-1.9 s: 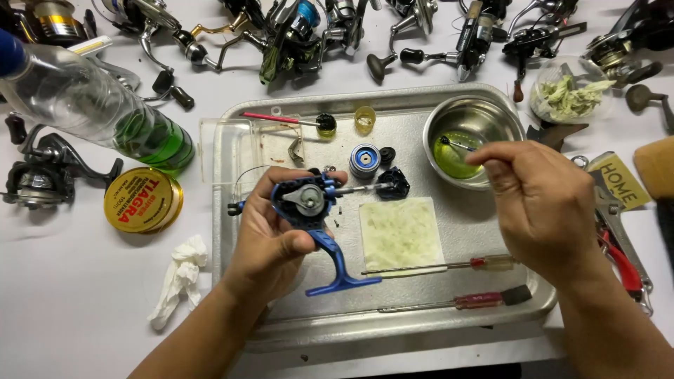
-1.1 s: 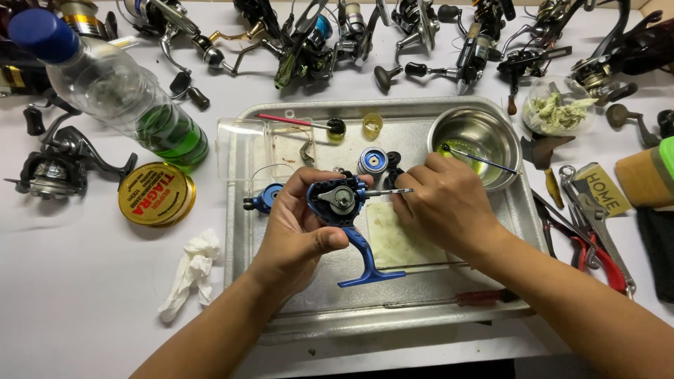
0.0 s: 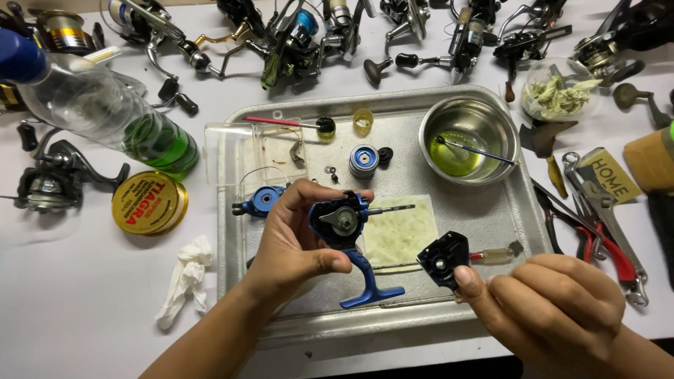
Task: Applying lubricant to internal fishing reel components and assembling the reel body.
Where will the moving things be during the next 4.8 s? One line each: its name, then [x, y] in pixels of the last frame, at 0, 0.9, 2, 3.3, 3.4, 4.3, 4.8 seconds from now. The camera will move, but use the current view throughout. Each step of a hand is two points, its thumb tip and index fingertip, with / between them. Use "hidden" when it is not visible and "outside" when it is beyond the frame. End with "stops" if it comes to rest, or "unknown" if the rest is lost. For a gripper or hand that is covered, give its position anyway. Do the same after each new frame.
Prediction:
blue fishing reel body: [348, 238] [351, 232] [354, 232] [369, 242] [369, 245] [364, 256] [356, 268]
dark blue reel side cover: [444, 259] [475, 245] [441, 246] [448, 229] [451, 227] [444, 234] [396, 238]
left hand: [344, 266]/[338, 201] [355, 256]/[342, 198] [362, 259]/[344, 202] [376, 266]/[360, 220] [376, 269]/[365, 226] [373, 280]/[348, 234] [364, 251]/[364, 224]
right hand: [473, 270]/[463, 278] [494, 257]/[508, 244] [463, 264]/[453, 257] [462, 252]/[454, 244] [455, 243]/[459, 240] [453, 243]/[460, 242] [415, 259]/[412, 248]

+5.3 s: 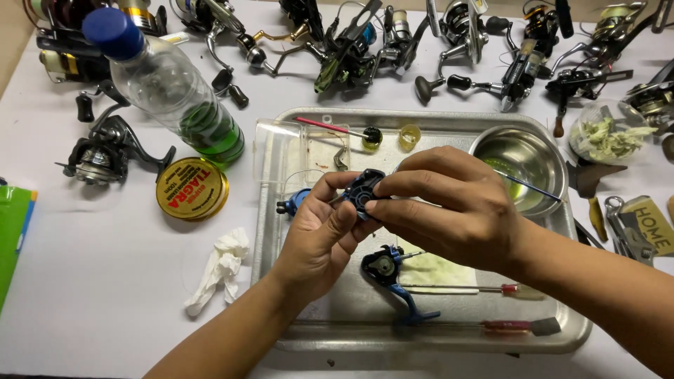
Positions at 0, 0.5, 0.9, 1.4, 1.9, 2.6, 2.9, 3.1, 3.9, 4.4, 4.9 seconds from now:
dark blue reel side cover: [364, 194] [365, 199] [396, 236] [394, 231] [378, 216] [360, 197] [369, 201] [382, 211] [403, 236] stops
red-handled brush: [333, 127] [333, 127] [314, 124] [365, 91] [397, 99] [416, 103] [530, 148] [553, 234] [497, 265] [492, 265] [492, 270]
left hand: [348, 208]/[355, 180] [352, 216]/[350, 187] [388, 255]/[378, 232] [381, 223]/[378, 222] [362, 211]/[357, 218] [346, 198]/[363, 173] [351, 201]/[370, 179] [361, 214]/[384, 186] [388, 245]/[405, 210] [390, 246]/[407, 211] [392, 252]/[408, 209]
right hand: [374, 219]/[375, 206] [362, 110]/[357, 105] [324, 128]/[331, 120] [366, 90]/[365, 86] [392, 108]/[397, 102] [401, 107]/[406, 103] [521, 159]/[552, 142] [571, 243]/[598, 235] [500, 269]/[522, 261] [493, 269]/[513, 264] [490, 277]/[513, 267]

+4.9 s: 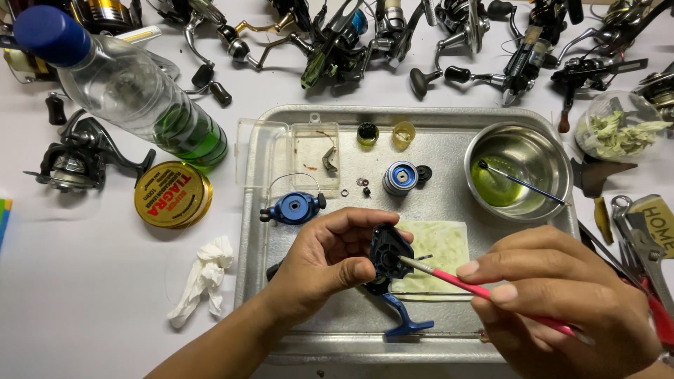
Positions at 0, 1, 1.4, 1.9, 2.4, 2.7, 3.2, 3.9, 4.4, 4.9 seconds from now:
dark blue reel side cover: [390, 252] [393, 253] [394, 255] [375, 231] [370, 234] [369, 233] [370, 234] [374, 233] [385, 236] [390, 243]
red-handled brush: [482, 293] [496, 288] [484, 289] [502, 187] [411, 134] [396, 126] [396, 125] [442, 105] [540, 204] [496, 255]
left hand: [374, 271]/[395, 219] [379, 279]/[394, 222] [381, 282]/[393, 223] [366, 246]/[371, 205] [362, 248]/[368, 205] [361, 247]/[368, 206] [363, 247]/[370, 207] [364, 246]/[373, 205] [368, 252]/[387, 206] [374, 263]/[391, 210]
right hand: [480, 302]/[504, 293] [491, 289]/[514, 276] [480, 292]/[502, 285] [501, 191]/[514, 188] [391, 134]/[391, 131] [391, 125]/[391, 126] [393, 124]/[392, 125] [441, 104]/[454, 99] [574, 205]/[583, 188] [499, 254]/[516, 244]

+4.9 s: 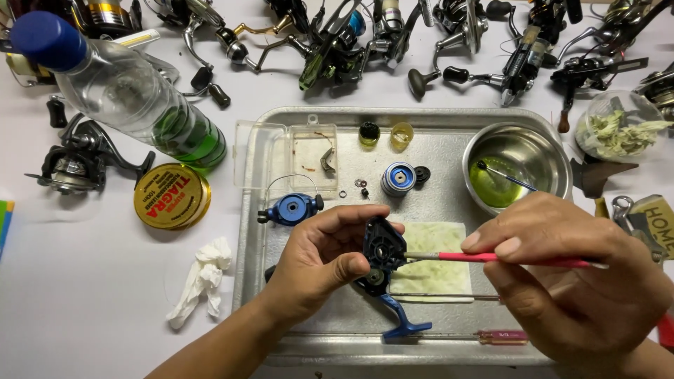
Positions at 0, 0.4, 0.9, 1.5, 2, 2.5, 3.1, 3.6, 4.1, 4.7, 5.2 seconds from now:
dark blue reel side cover: [384, 244] [387, 247] [388, 249] [388, 251] [389, 252] [389, 252] [389, 252] stops
red-handled brush: [490, 257] [480, 270] [473, 282] [464, 289] [465, 288] [469, 287] [464, 284] [465, 288] [464, 293] [463, 300] [468, 293]
left hand: [367, 264]/[387, 211] [372, 267]/[389, 214] [373, 271]/[388, 217] [373, 273]/[386, 219] [375, 273]/[388, 219] stops
right hand: [493, 256]/[509, 246] [483, 274]/[498, 265] [478, 296]/[484, 280] [467, 299]/[478, 289] [469, 291]/[478, 284] [472, 300]/[481, 290] [467, 297]/[476, 287] [478, 301]/[479, 294] [482, 307]/[468, 301] [479, 319]/[469, 309] [482, 304]/[478, 299]

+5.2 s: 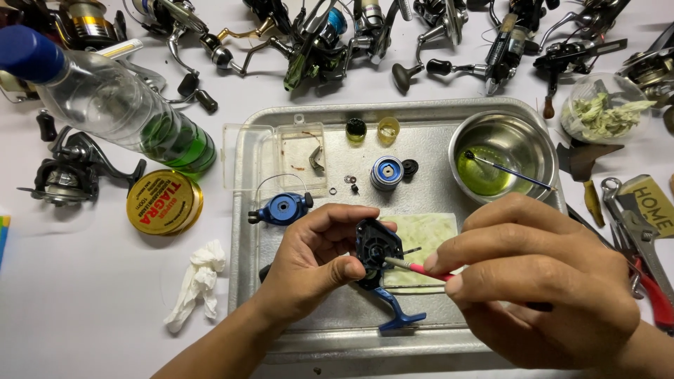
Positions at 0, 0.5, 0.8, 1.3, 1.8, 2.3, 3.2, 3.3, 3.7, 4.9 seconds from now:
right hand: [458, 286]/[454, 282] [458, 275]/[459, 268] [454, 279]/[460, 271] [455, 279]/[452, 278] [456, 274]/[453, 274] [446, 277]/[450, 277] [459, 281]/[459, 280] [460, 278]/[463, 275] stops

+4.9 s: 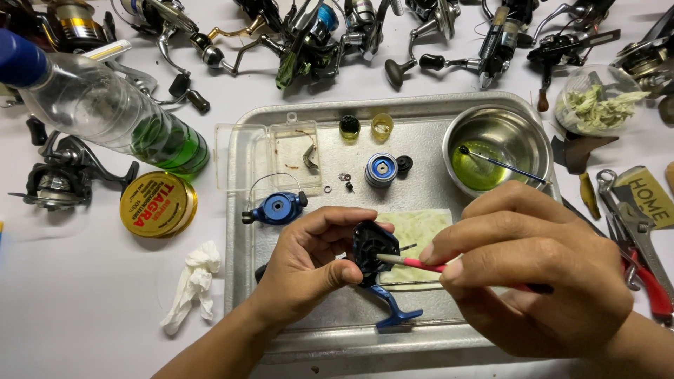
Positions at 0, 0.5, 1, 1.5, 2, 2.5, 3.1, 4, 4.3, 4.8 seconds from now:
dark blue reel side cover: [375, 247] [376, 247] [376, 248] [377, 248] [378, 249] [379, 248] [377, 249] [369, 263] [365, 259] [339, 229]
red-handled brush: [438, 267] [433, 276] [441, 273] [438, 271] [441, 274] [437, 277] [557, 171] [273, 119] [282, 119] [286, 125]
left hand: [357, 272]/[372, 216] [359, 273]/[371, 215] [359, 273]/[371, 217] [358, 274]/[370, 217] [361, 275]/[371, 217] [361, 274]/[374, 218] [360, 269]/[379, 217] [359, 279]/[379, 231] [352, 273]/[375, 226] [315, 231]/[349, 196]
right hand: [452, 276]/[454, 272] [447, 284]/[445, 280] [454, 275]/[456, 274] [453, 276]/[454, 273] [457, 279]/[454, 279] [449, 291]/[447, 283] [579, 178]/[589, 161] [286, 132]/[292, 111] [290, 127]/[291, 108] [318, 85]/[316, 80]

